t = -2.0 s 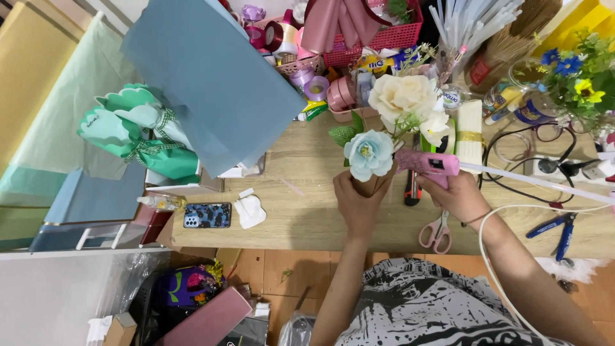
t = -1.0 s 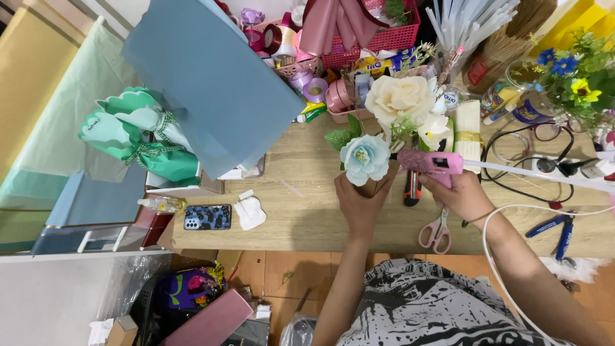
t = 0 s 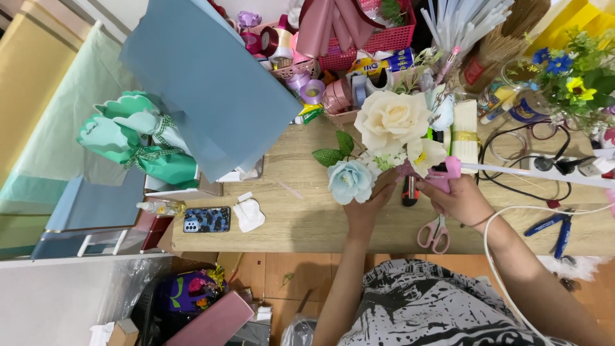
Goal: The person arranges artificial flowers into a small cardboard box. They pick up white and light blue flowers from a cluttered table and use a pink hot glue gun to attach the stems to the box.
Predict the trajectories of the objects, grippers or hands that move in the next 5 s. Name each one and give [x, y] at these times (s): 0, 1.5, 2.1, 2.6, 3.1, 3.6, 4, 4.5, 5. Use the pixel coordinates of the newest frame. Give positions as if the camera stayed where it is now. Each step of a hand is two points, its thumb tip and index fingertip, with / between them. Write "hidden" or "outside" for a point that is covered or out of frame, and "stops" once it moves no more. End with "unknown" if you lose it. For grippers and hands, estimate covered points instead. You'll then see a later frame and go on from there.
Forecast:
cardboard box with artificial flowers: [375, 165] [377, 168] [373, 179] [377, 180] [374, 180] stops
pink hot glue gun: [439, 171] [457, 154] [431, 165] [436, 165] [434, 162] [440, 165] stops
left hand: [398, 188]/[365, 164] [379, 187]/[355, 169] [383, 203]/[354, 186] [382, 202]/[357, 184] [379, 203]/[354, 183] [375, 205]/[349, 182] stops
right hand: [419, 184]/[433, 206] [442, 172]/[434, 173] [428, 185]/[431, 178] [430, 182]/[448, 198] [426, 179]/[444, 195] [429, 180]/[436, 195] [428, 180]/[451, 204] [427, 184]/[450, 204] [430, 185]/[443, 198]

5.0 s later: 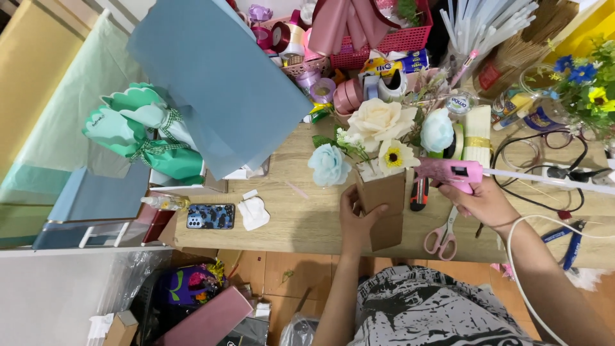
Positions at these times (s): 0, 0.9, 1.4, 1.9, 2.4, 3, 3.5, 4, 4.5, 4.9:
pink hot glue gun: [452, 172] [451, 171] [453, 171] [453, 171] [463, 172] [478, 176] [471, 179] [453, 177] stops
right hand: [443, 191]/[456, 205] [441, 186]/[457, 209] [443, 187]/[459, 209] [445, 187]/[460, 210] [446, 188]/[461, 206] [458, 193]/[472, 210] [455, 194]/[468, 216] [443, 192]/[440, 195] [440, 192]/[437, 189] [443, 192]/[439, 175]

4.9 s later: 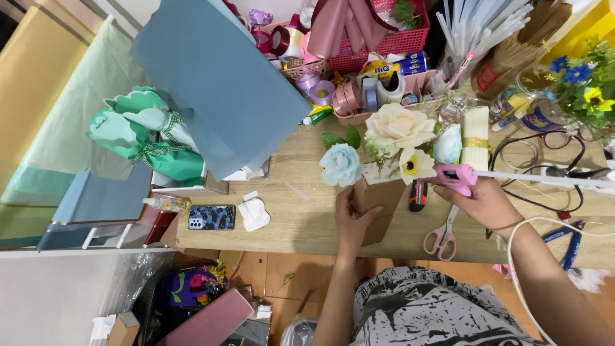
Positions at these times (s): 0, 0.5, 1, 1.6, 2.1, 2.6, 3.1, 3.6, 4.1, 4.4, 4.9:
cardboard box with artificial flowers: [381, 185] [374, 184] [371, 171] [372, 175] [371, 187] [366, 178] [367, 180] [368, 181] [377, 182] [383, 189] [396, 188]
pink hot glue gun: [452, 177] [446, 179] [444, 180] [442, 193] [458, 178] [438, 182] [444, 175] [446, 173] [448, 173] [444, 176] [445, 184]
left hand: [379, 207]/[355, 184] [378, 204]/[351, 182] [368, 191]/[351, 171] [387, 198]/[358, 174] [390, 210]/[352, 177] [392, 202]/[338, 179] [391, 203]/[337, 178] [394, 206]/[340, 178] [391, 210]/[352, 179] [386, 220]/[369, 187] [408, 228]/[383, 187]
right hand: [440, 192]/[436, 175] [443, 195]/[447, 207] [440, 191]/[427, 187] [414, 196]/[415, 197] [447, 193]/[436, 186] [421, 197]/[431, 199] [420, 191]/[433, 193] [418, 189]/[442, 200] [432, 193]/[430, 177] [434, 197]/[450, 206] [439, 203]/[455, 210]

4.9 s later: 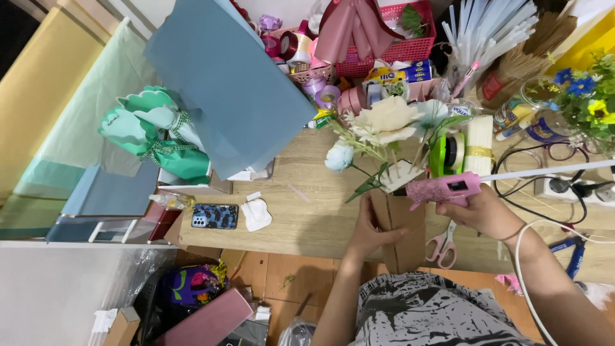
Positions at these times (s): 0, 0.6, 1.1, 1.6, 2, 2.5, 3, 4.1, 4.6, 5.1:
left hand: [406, 231]/[383, 191] [390, 217]/[368, 187] [392, 220]/[371, 189] stops
right hand: [438, 209]/[454, 216] [434, 212]/[428, 195] [429, 215]/[427, 193] [433, 212]/[446, 211] [432, 216]/[450, 219] [434, 217]/[452, 220] [430, 214]/[444, 214] [430, 210]/[440, 214] [428, 210]/[446, 216] [432, 210]/[455, 219]

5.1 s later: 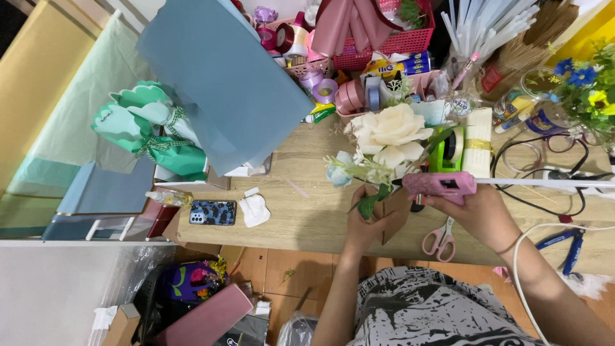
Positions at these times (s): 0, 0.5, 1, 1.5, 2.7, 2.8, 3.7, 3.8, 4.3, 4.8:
cardboard box with artificial flowers: [391, 187] [393, 180] [385, 181] [387, 176] [394, 179] [394, 182] [376, 175] [377, 175] [381, 178] [379, 180]
pink hot glue gun: [441, 185] [460, 188] [470, 192] [470, 196] [472, 182] [474, 182] [458, 184] [458, 185] [439, 209] [445, 207]
left hand: [394, 214]/[370, 184] [384, 213]/[359, 177] [378, 208]/[357, 180] [385, 205]/[361, 180] [383, 212]/[362, 185] [383, 213]/[362, 185] [386, 210]/[361, 188] [387, 210]/[360, 186] [391, 204]/[353, 188] [392, 206]/[352, 191]
right hand: [431, 204]/[454, 213] [444, 208]/[449, 206] [450, 202]/[455, 216] [435, 203]/[437, 198] [457, 203]/[458, 213] [459, 206]/[462, 216] [450, 195]/[460, 219] [449, 197]/[440, 208] [413, 208]/[430, 201] [413, 211]/[430, 208]

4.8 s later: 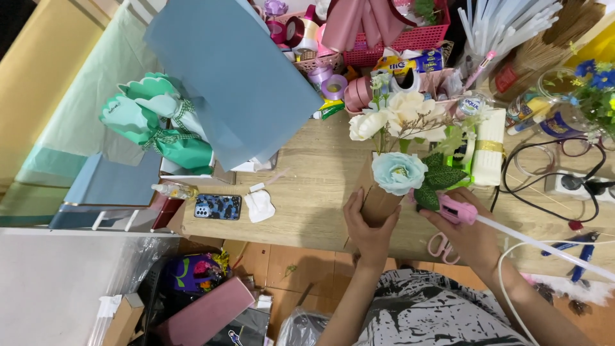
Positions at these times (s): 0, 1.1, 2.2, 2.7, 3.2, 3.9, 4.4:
cardboard box with artificial flowers: [387, 180] [398, 186] [396, 181] [395, 185] stops
pink hot glue gun: [454, 210] [467, 192] [460, 201] [462, 205] [467, 206] [462, 210] [461, 208]
left hand: [399, 207]/[359, 190] [398, 219]/[376, 187] [398, 221]/[374, 190] [400, 220]/[377, 187] [402, 221]/[388, 193] [403, 221]/[389, 190] [401, 220]/[388, 206]
right hand: [420, 212]/[438, 210] [455, 210]/[456, 227] [450, 219]/[468, 234] [452, 225]/[464, 234] [453, 224]/[467, 234] [452, 229]/[472, 242] [451, 228]/[471, 244]

